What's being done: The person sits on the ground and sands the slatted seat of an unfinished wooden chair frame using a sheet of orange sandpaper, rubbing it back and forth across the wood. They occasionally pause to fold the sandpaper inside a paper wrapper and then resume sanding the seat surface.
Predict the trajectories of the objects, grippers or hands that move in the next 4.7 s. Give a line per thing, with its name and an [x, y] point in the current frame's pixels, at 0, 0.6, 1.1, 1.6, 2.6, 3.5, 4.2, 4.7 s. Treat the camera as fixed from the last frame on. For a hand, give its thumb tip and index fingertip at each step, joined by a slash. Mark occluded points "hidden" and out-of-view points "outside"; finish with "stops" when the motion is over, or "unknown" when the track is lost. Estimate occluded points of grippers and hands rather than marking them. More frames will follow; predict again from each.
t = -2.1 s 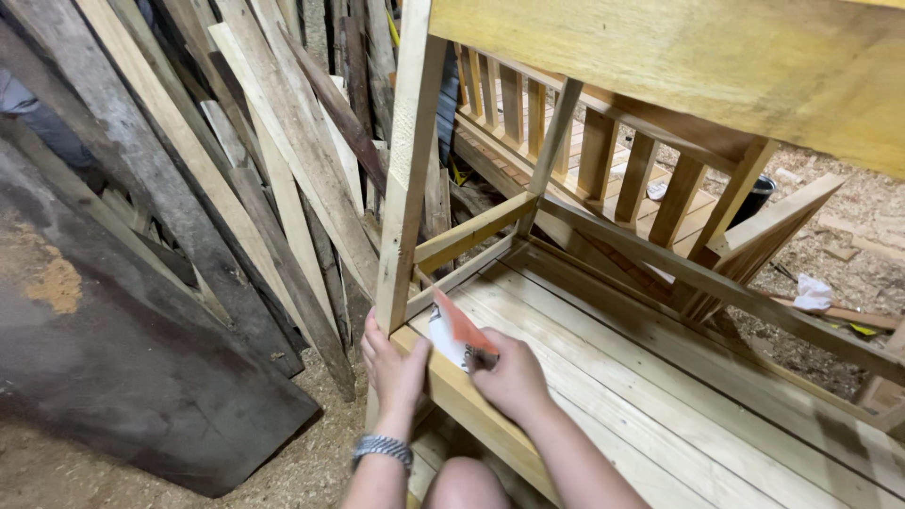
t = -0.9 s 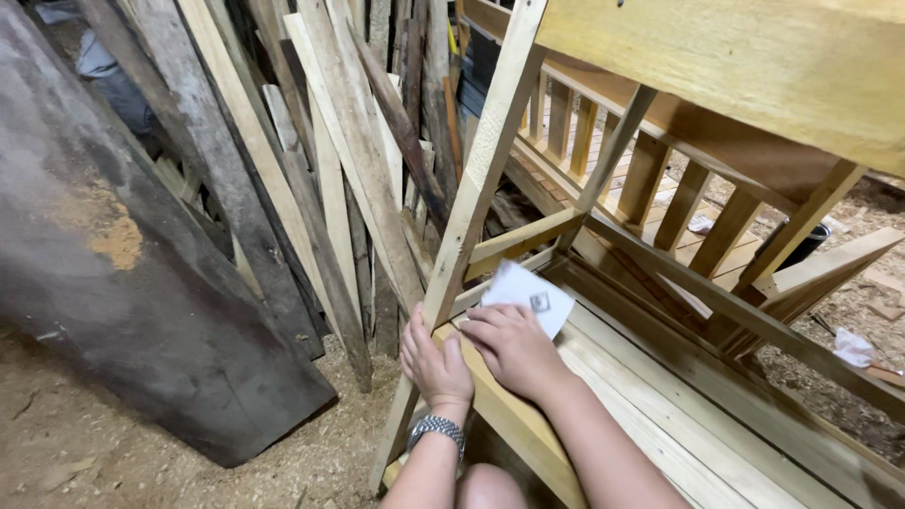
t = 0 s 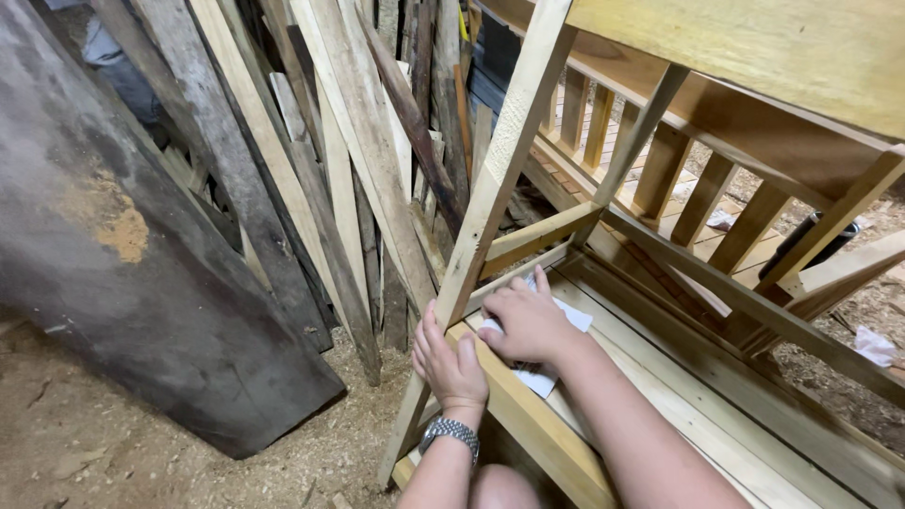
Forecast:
orange sandpaper sheet with white backing: [544, 332] [549, 327] [551, 324] [550, 323] [515, 297] [501, 298] [481, 306] [591, 328]
right hand: [487, 333]/[492, 321] [474, 323]/[479, 321] [475, 325]/[477, 324] [474, 321]/[475, 317] [491, 329]/[498, 313] [481, 334]/[496, 326] [471, 336]/[487, 332] [564, 345]/[576, 332]

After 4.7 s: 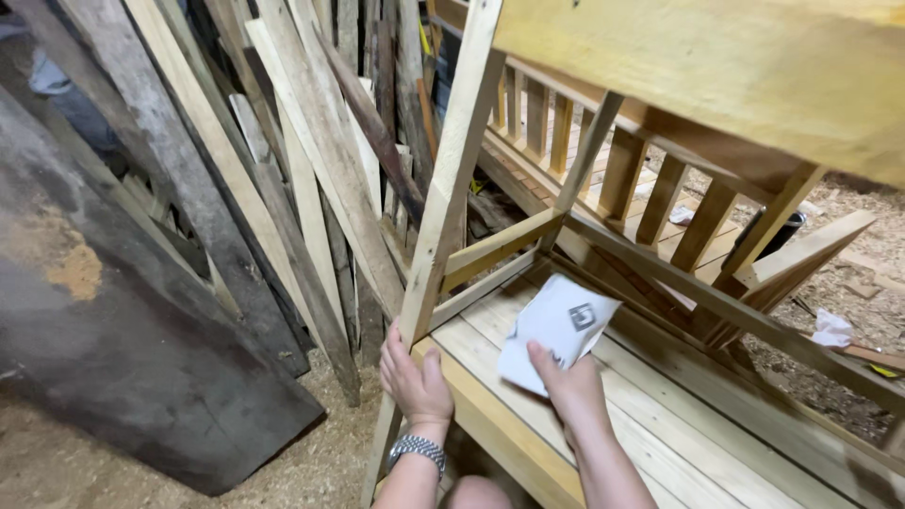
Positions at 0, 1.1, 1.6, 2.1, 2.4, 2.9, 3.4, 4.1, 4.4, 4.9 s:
orange sandpaper sheet with white backing: [557, 329] [501, 356] [497, 363] [511, 360] [512, 357] [528, 339] [528, 344] [488, 335] stops
right hand: [532, 348]/[544, 334] [472, 375]/[505, 348] [497, 393]/[494, 327] [487, 385]/[514, 316] [506, 380]/[512, 310] [532, 353]/[519, 300] [542, 364]/[515, 303] [476, 342]/[462, 330] [487, 354]/[465, 332] [481, 349]/[459, 325]

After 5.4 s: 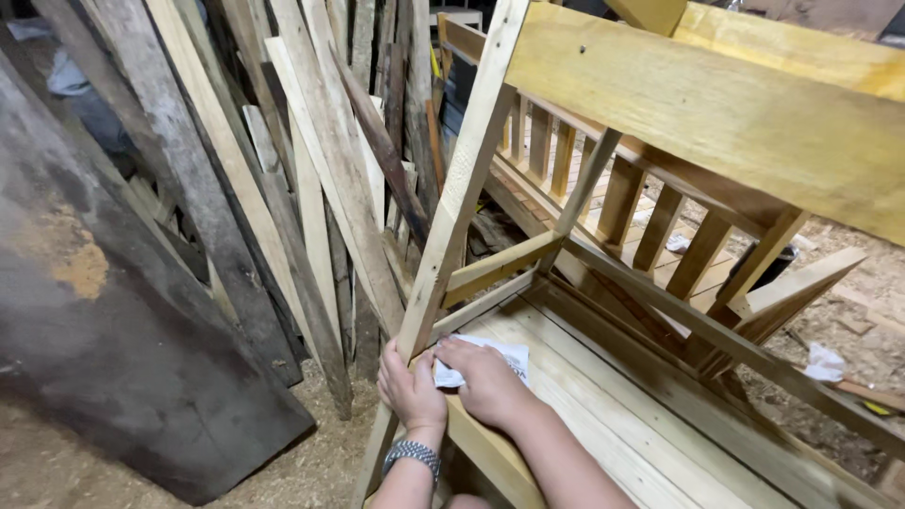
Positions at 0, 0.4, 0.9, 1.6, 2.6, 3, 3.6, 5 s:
orange sandpaper sheet with white backing: [488, 359] [479, 365] [534, 379] [521, 352] [513, 353] [554, 389] [580, 403] [525, 359]
left hand: [427, 351]/[397, 334] [427, 353]/[400, 338] [426, 355]/[396, 339] [425, 361]/[398, 344] [417, 367]/[386, 342] [446, 375]/[458, 358] [463, 371]/[470, 357] [462, 361]/[468, 354]
right hand: [464, 382]/[437, 358] [471, 386]/[443, 343] [478, 385]/[483, 351] [461, 350]/[466, 323] [452, 355]/[455, 335] [499, 394]/[498, 359] [523, 413]/[517, 373] [469, 360]/[466, 331]

